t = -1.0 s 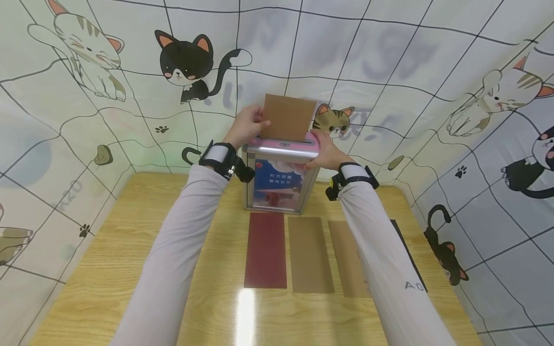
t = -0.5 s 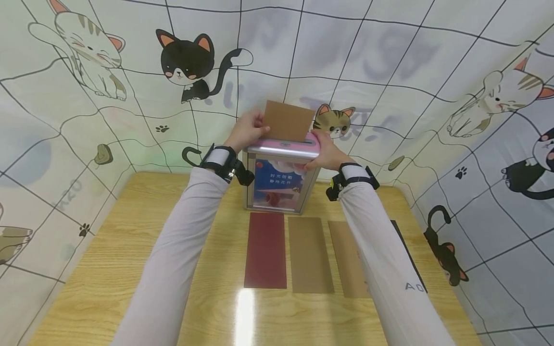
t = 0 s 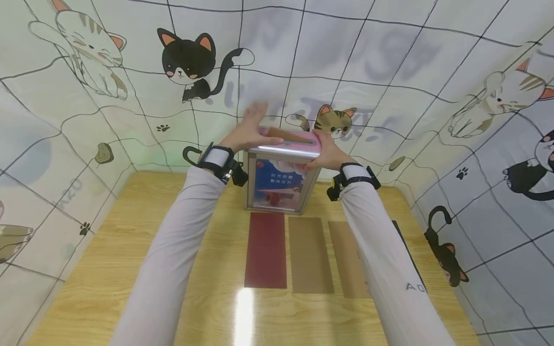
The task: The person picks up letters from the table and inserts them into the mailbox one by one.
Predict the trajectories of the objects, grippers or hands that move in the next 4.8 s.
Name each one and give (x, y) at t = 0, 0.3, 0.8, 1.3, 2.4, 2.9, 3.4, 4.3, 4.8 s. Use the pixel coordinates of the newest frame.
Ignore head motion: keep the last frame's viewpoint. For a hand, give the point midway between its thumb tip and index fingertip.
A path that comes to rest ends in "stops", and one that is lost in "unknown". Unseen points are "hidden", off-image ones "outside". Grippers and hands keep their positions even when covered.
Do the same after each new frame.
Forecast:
left hand: (277, 120) (278, 120) (276, 129) (268, 144) (246, 198) (259, 217) (268, 231) (272, 238) (266, 239)

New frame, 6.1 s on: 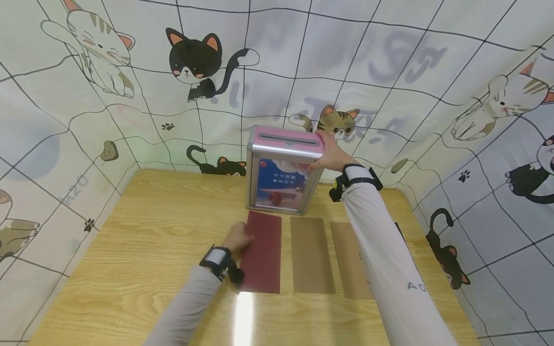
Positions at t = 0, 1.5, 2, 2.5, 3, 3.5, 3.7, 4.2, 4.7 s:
dark red envelope: (261, 252) (274, 220) (280, 199) (281, 188) (283, 174) (288, 156) (292, 148) (297, 119) (299, 101)
left hand: (254, 235) (263, 204) (269, 187) (266, 170) (270, 159) (277, 138) (279, 129) (281, 100) (282, 80)

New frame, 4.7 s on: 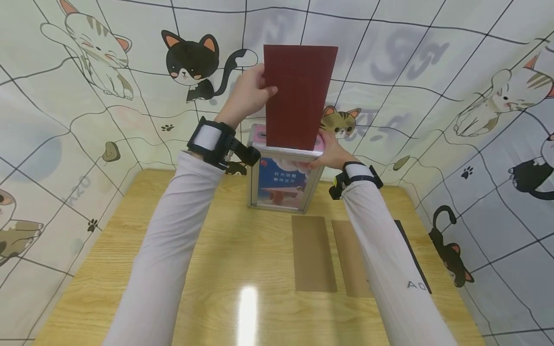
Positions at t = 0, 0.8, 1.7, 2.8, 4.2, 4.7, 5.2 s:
dark red envelope: (297, 100) (297, 98) (295, 116) (292, 126) hidden hidden hidden
left hand: (280, 79) (281, 78) (280, 101) (278, 127) (276, 140) (271, 143) (270, 143)
right hand: (307, 148) (307, 154) (312, 152) (312, 153) (314, 152) (313, 152) (323, 148)

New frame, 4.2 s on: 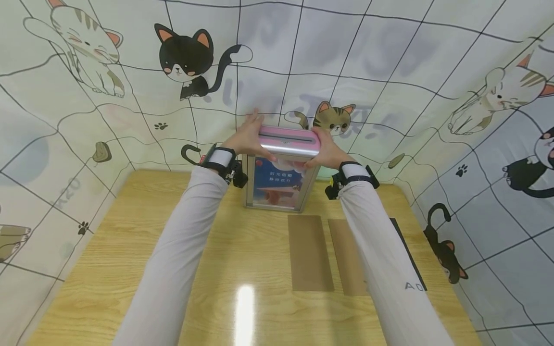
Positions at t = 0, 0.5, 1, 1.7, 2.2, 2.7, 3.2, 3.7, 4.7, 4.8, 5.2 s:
brown envelope with printed lettering: (348, 257) (348, 257) (348, 257) (348, 257) (348, 257) (351, 255) (349, 256) (350, 257) (345, 253) (342, 252) (328, 258)
right hand: (311, 147) (310, 147) (320, 143) (344, 206) (348, 230) (352, 238) (354, 240) (364, 239) (360, 236) (358, 235) (347, 236)

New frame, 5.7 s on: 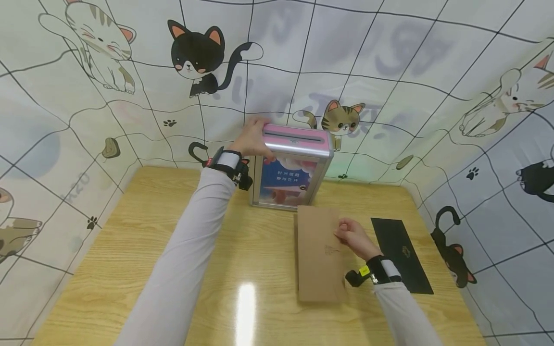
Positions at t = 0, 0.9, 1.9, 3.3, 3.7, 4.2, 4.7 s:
brown envelope with printed lettering: (320, 253) (302, 224) (302, 186) (316, 96) (312, 85) (308, 96) (303, 107)
right hand: (339, 230) (325, 211) (327, 170) (350, 82) (344, 70) (336, 74) (331, 91)

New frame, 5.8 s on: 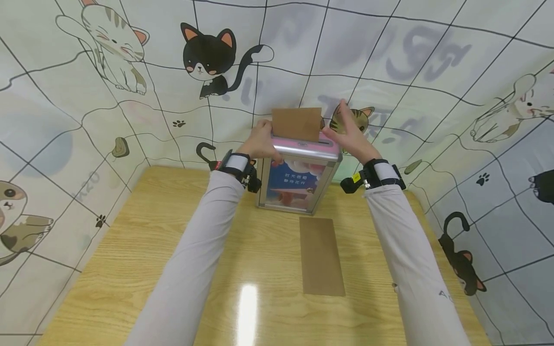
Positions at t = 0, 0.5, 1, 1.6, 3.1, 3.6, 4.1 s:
brown envelope with printed lettering: (297, 125) (297, 125) (308, 122) (305, 124) hidden hidden hidden
right hand: (337, 113) (318, 126) (332, 128) (331, 128) (358, 134) (406, 185) (419, 222)

